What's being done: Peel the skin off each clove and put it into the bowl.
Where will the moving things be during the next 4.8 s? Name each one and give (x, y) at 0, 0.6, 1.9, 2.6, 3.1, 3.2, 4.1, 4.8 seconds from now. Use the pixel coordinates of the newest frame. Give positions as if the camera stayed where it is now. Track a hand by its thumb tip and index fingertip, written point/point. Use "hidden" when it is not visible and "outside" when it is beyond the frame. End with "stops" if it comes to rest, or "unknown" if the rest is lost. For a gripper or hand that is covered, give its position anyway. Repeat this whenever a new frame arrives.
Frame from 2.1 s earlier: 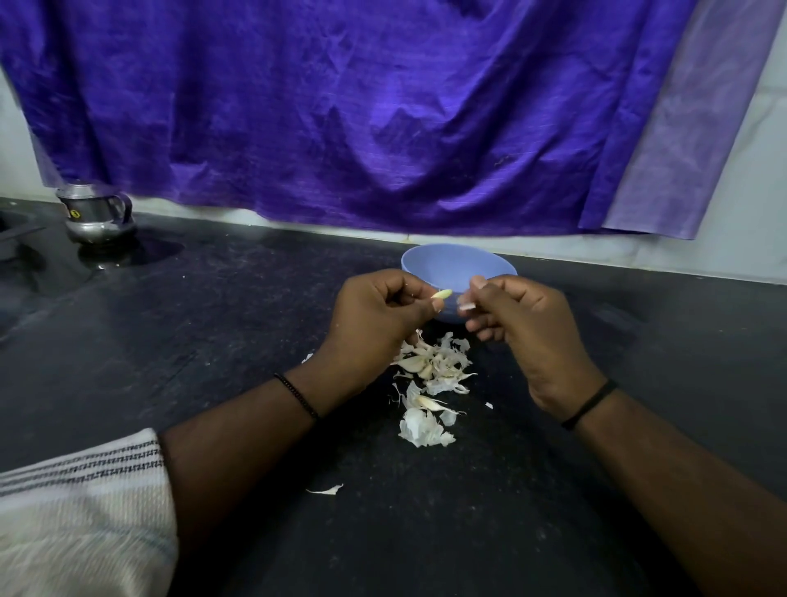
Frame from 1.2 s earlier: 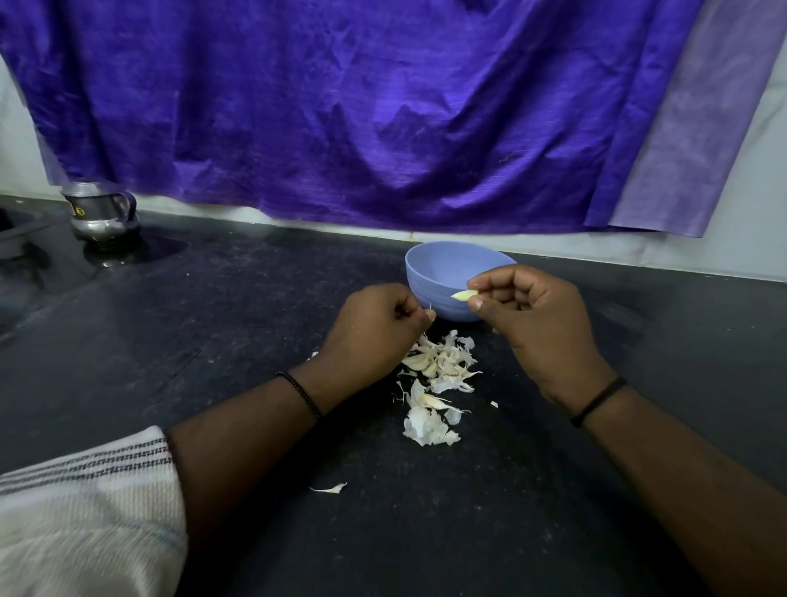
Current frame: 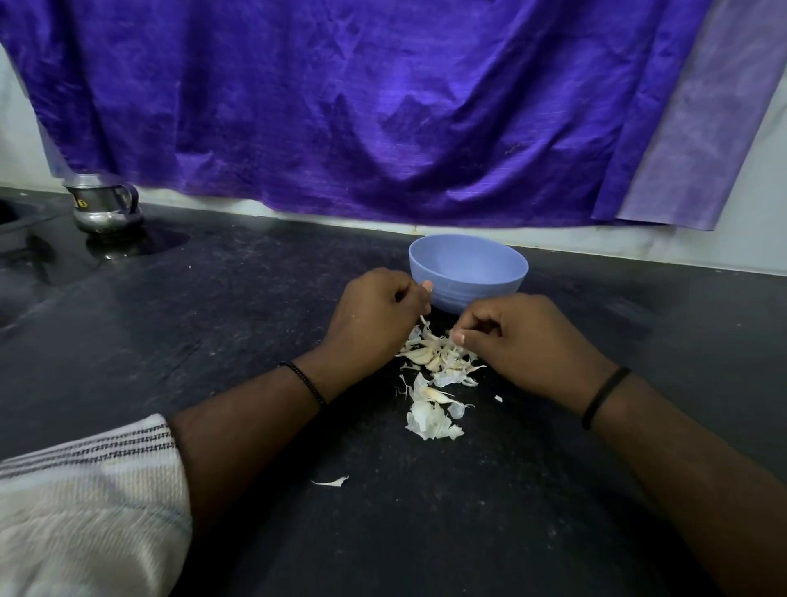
small garlic clove: hidden (475, 337) (467, 315) (457, 305) (458, 303) (459, 303) (455, 309) (450, 312)
left hand: (427, 279)/(425, 312) (457, 312)/(453, 311) (458, 318)/(456, 302) (450, 306)/(450, 308) (439, 296)/(444, 302) (439, 296)/(444, 303) (449, 305)/(454, 309) (439, 310)/(447, 321)
right hand: (451, 333)/(455, 342) (470, 347)/(479, 338) (461, 307)/(462, 309) (460, 309)/(456, 311) (457, 308)/(455, 312) (456, 308)/(454, 311) (458, 314)/(460, 314) (454, 319)/(453, 315)

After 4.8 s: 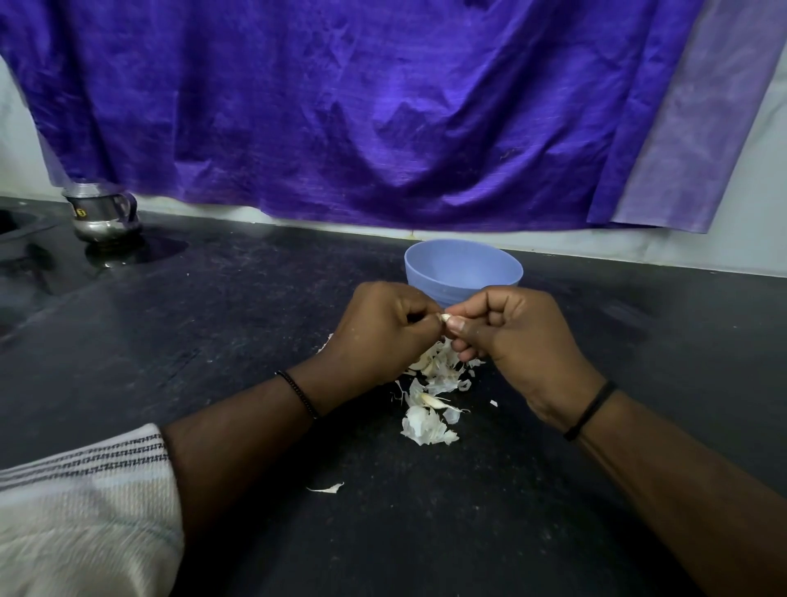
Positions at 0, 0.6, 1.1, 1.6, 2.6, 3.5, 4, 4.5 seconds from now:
small garlic clove: (445, 318) (444, 314) (433, 318) (443, 317) (461, 318) (450, 307) stops
left hand: (433, 315)/(442, 326) (435, 308)/(424, 331) (419, 315)/(424, 331) (424, 310)/(428, 325) (449, 319)/(448, 313) (434, 305)/(434, 307) stops
right hand: (449, 324)/(447, 320) (445, 312)/(456, 333) (432, 312)/(431, 347) (443, 312)/(463, 339) (459, 298)/(474, 345) (451, 315)/(453, 305) (448, 314)/(448, 301) (450, 309)/(450, 300)

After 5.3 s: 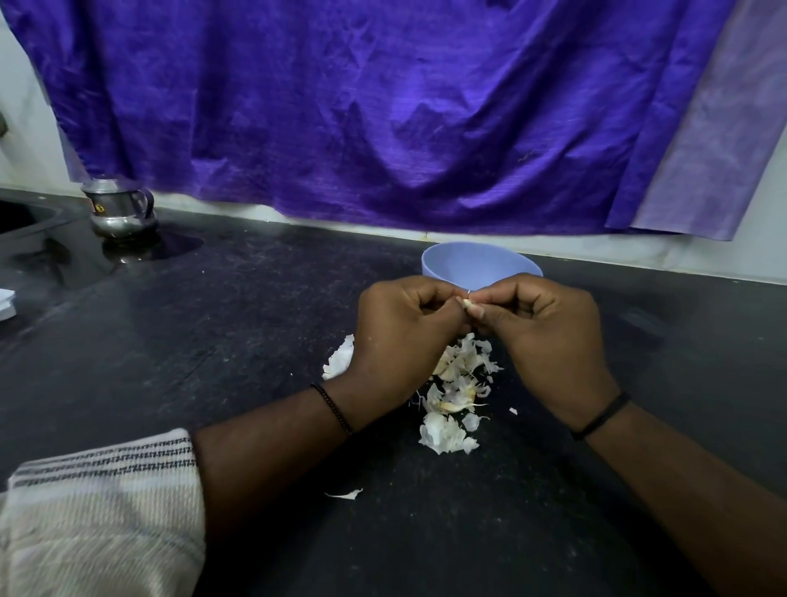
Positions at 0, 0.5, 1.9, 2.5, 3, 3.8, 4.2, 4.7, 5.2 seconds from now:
left hand: (457, 301)/(471, 301) (454, 302)/(461, 303) (457, 299)/(468, 310) (462, 306)/(456, 325) (459, 302)/(474, 318) (464, 310)/(464, 298) (474, 310)/(465, 296) (475, 306)/(465, 295) (471, 302)/(466, 291)
right hand: (469, 306)/(470, 297) (477, 299)/(468, 303) (477, 295)/(477, 330) (476, 302)/(479, 337) (481, 297)/(476, 331) (474, 308)/(466, 310) (480, 306)/(469, 314) (477, 308)/(470, 316) (477, 304)/(472, 309)

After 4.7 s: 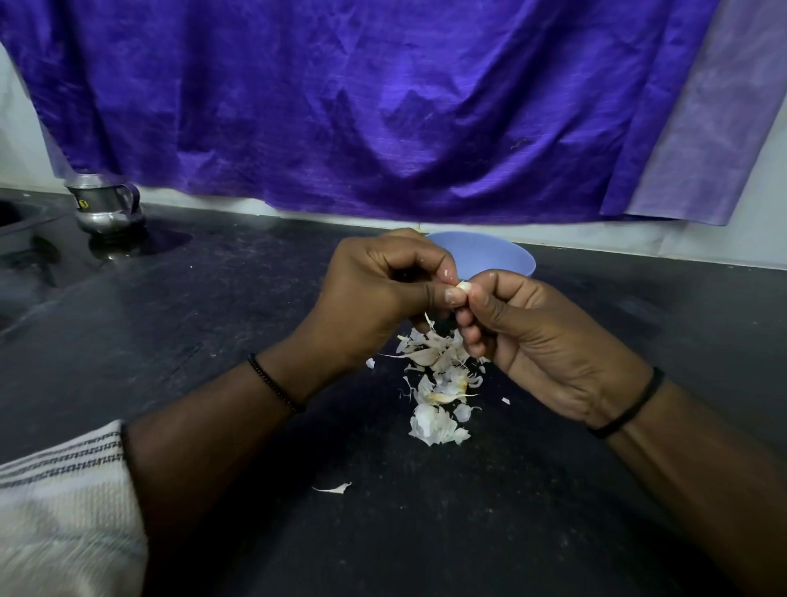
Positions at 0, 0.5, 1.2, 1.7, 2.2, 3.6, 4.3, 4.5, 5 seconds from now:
small garlic clove: (464, 287) (465, 283) (463, 273) (489, 260) (482, 274) (472, 289) (465, 304) stops
left hand: (463, 294)/(454, 283) (460, 291)/(454, 279) (459, 280)/(456, 268) (438, 276)/(429, 271) (447, 284)/(442, 314) (438, 290)/(444, 282) (450, 297)/(454, 300) stops
right hand: (465, 296)/(458, 305) (465, 292)/(460, 297) (465, 275)/(463, 286) (488, 258)/(494, 274) (491, 269)/(468, 296) (480, 277)/(468, 311) (471, 286)/(469, 325) (472, 287)/(472, 324) (471, 285)/(472, 319)

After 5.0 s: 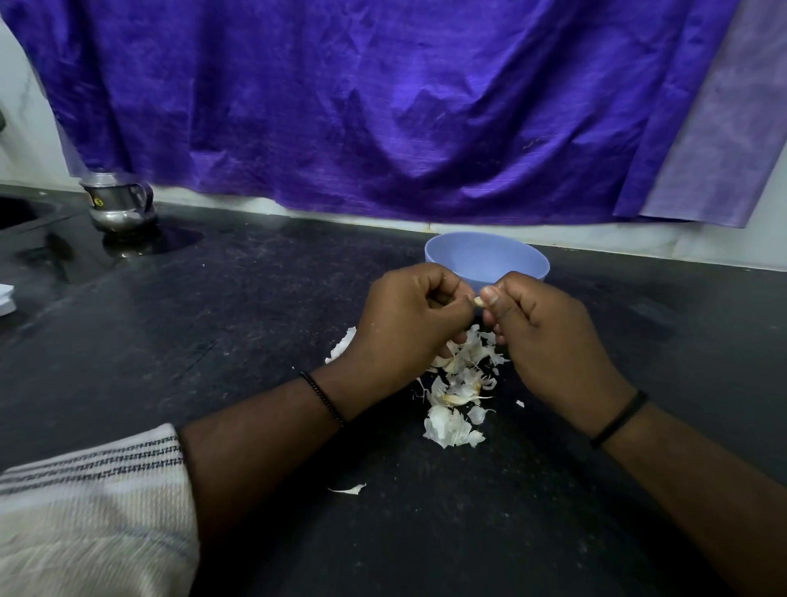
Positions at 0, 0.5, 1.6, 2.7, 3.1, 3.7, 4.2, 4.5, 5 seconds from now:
small garlic clove: (478, 302) (478, 297) (482, 291) (477, 300) (467, 299) (472, 306) (493, 277) (488, 281) (475, 286)
right hand: (486, 287)/(487, 320) (488, 282)/(489, 317) (490, 284)/(474, 305) (483, 292)/(474, 300) (470, 308)/(463, 283) (474, 309)/(473, 302) (499, 278)/(496, 265) (499, 282)/(490, 273) (484, 301)/(481, 282)

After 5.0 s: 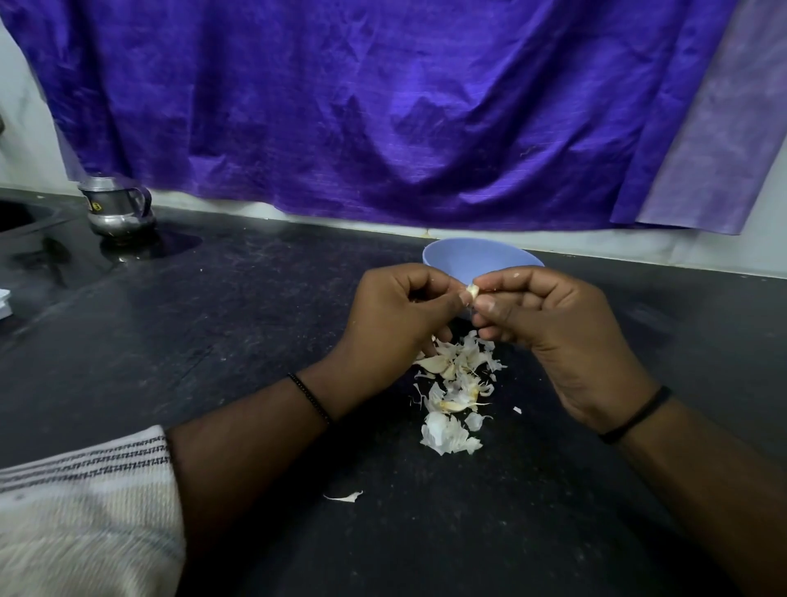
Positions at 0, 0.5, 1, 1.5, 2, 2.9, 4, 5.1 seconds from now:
small garlic clove: (472, 292) (475, 296) (469, 300) (473, 309) (474, 305) (473, 305) (462, 305) (469, 303)
left hand: (462, 295)/(462, 296) (466, 300)/(468, 300) (464, 309)/(465, 304) (467, 314)/(470, 303) (468, 309)/(469, 301) (463, 302)/(469, 304) (455, 302)/(466, 301) (454, 295)/(456, 311)
right hand: (481, 307)/(478, 288) (478, 307)/(482, 283) (480, 307)/(473, 299) (480, 309)/(473, 312) (481, 303)/(481, 304) (478, 302)/(475, 307) (491, 305)/(480, 309) (469, 311)/(470, 293)

